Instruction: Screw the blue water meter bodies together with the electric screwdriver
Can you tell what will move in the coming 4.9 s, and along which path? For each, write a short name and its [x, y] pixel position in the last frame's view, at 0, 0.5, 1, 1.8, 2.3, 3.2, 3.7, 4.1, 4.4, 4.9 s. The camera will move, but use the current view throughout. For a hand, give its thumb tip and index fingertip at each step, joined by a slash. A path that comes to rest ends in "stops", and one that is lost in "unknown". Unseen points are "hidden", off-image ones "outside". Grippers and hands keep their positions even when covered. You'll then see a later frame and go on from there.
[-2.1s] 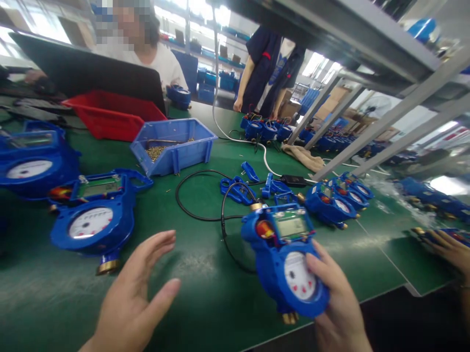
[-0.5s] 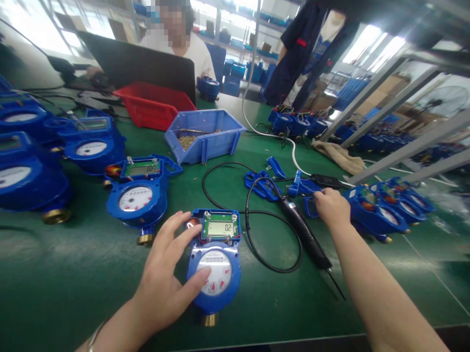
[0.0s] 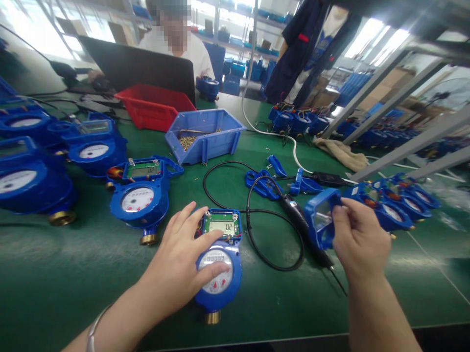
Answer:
blue water meter body with white dial: [218, 259] [218, 265] [218, 265] [218, 265] [218, 265] [218, 265] [218, 265] [218, 265] [203, 252] [201, 250]
blue meter cover with display window: [323, 219] [272, 263] [265, 287] [269, 290] [273, 282] [250, 270] [223, 271] [208, 215] [191, 214] [191, 215]
left hand: [219, 257]/[221, 231] [223, 248]/[220, 222] [258, 254]/[246, 228] [225, 255]/[233, 222] [168, 276]/[169, 264] [259, 318]/[263, 287] [206, 301]/[216, 284] [181, 217]/[178, 206] [188, 207]/[201, 212] [179, 205]/[202, 209]
right hand: [336, 207]/[336, 198] [280, 240]/[272, 230] [269, 255]/[258, 235] [281, 259]/[272, 237] [281, 247]/[272, 229] [275, 257]/[263, 235] [229, 295]/[255, 242] [224, 245]/[229, 202] [213, 236]/[202, 203] [218, 237]/[204, 206]

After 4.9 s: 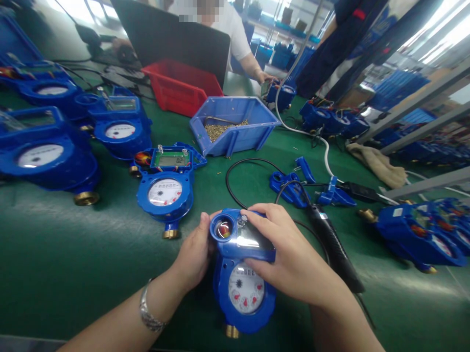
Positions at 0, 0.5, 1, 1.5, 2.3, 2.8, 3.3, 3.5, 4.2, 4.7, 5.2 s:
blue water meter body with white dial: [245, 274] [249, 276] [246, 275] [249, 273] [247, 273] [260, 284] [260, 265] [251, 264] [244, 274] [240, 269] [229, 246]
blue meter cover with display window: [242, 235] [247, 238] [245, 238] [246, 236] [244, 235] [259, 241] [259, 304] [249, 308] hidden hidden hidden
left hand: [212, 208]/[231, 213] [244, 274]/[233, 216] [244, 273]/[233, 217] [247, 245]/[233, 217] [245, 246]/[231, 216] [261, 260]/[246, 215] [232, 266]/[254, 245] [218, 269]/[232, 238] [239, 277]/[246, 266] [241, 275]/[246, 258] [221, 242]/[228, 241]
right hand: [253, 252]/[240, 214] [256, 256]/[243, 217] [254, 257]/[243, 219] [265, 206]/[254, 203] [260, 209]/[250, 223] [289, 213]/[265, 217] [278, 274]/[276, 239] [273, 288]/[271, 261] [300, 301]/[274, 296] [246, 294]/[237, 283] [243, 170]/[238, 164]

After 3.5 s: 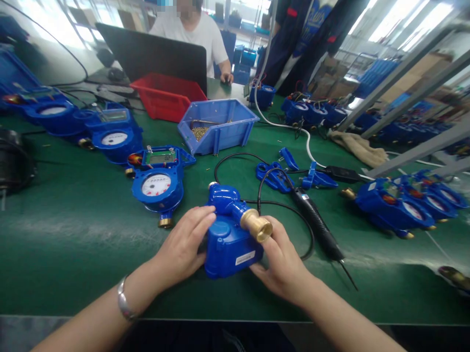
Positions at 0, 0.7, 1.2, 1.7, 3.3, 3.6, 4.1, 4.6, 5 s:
blue water meter body with white dial: [234, 235] [228, 244] [222, 238] [214, 222] [210, 215] [210, 215] [183, 198] [207, 214] [206, 210]
left hand: [208, 245]/[216, 217] [221, 244]/[230, 239] [221, 239]/[231, 233] [205, 217]/[214, 220] [199, 213]/[211, 216] [198, 213]/[211, 216] [164, 175]/[173, 155] [158, 178]/[174, 184] [194, 207]/[206, 211]
right hand: [255, 255]/[247, 228] [269, 253]/[245, 247] [224, 251]/[220, 248] [225, 161]/[221, 157] [216, 158]/[220, 154] [214, 157]/[218, 155] [209, 162]/[212, 157] [210, 160]/[212, 157] [224, 150]/[220, 154]

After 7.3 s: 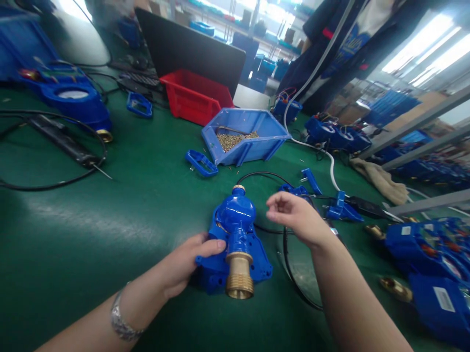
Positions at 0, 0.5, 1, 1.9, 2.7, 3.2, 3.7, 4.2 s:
blue water meter body with white dial: [235, 242] [234, 241] [231, 239] [240, 242] [250, 257] [251, 257] [251, 256] [253, 259]
black corded electric screwdriver: [329, 243] [329, 243] [329, 243] [329, 243] [368, 257] [377, 252] [397, 240] [356, 207]
left hand: [229, 243]/[235, 241] [227, 241]/[233, 238] [232, 243]/[234, 243] [246, 250]/[248, 243] [246, 257]/[247, 260] [246, 256]/[247, 258] [245, 256]/[247, 254] [250, 257]/[248, 249]
right hand: [260, 214]/[263, 207] [233, 162]/[234, 165] [241, 284]/[238, 305] [276, 308]/[258, 305] [353, 240]/[357, 231] unknown

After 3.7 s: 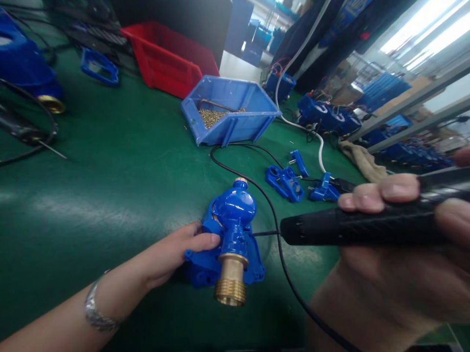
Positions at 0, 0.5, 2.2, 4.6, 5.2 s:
blue water meter body with white dial: [231, 238] [233, 240] hidden [238, 246] [235, 236]
black corded electric screwdriver: [386, 215] [343, 181] [419, 284] hidden hidden
right hand: [446, 204]/[462, 189] [294, 193]/[307, 172] [352, 277]/[370, 251] unknown

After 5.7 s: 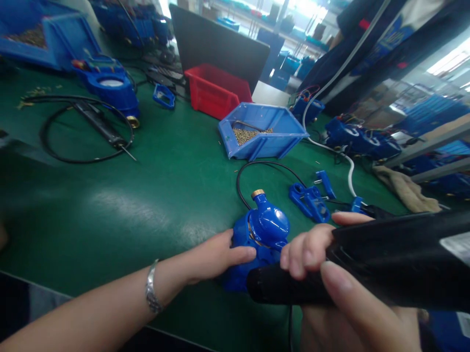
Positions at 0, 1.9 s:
blue water meter body with white dial: [258, 242] [264, 252]
black corded electric screwdriver: [371, 266] [405, 242]
left hand: [253, 241]/[249, 237] [251, 245]/[241, 220]
right hand: [330, 252]/[344, 219] [459, 230]/[461, 184]

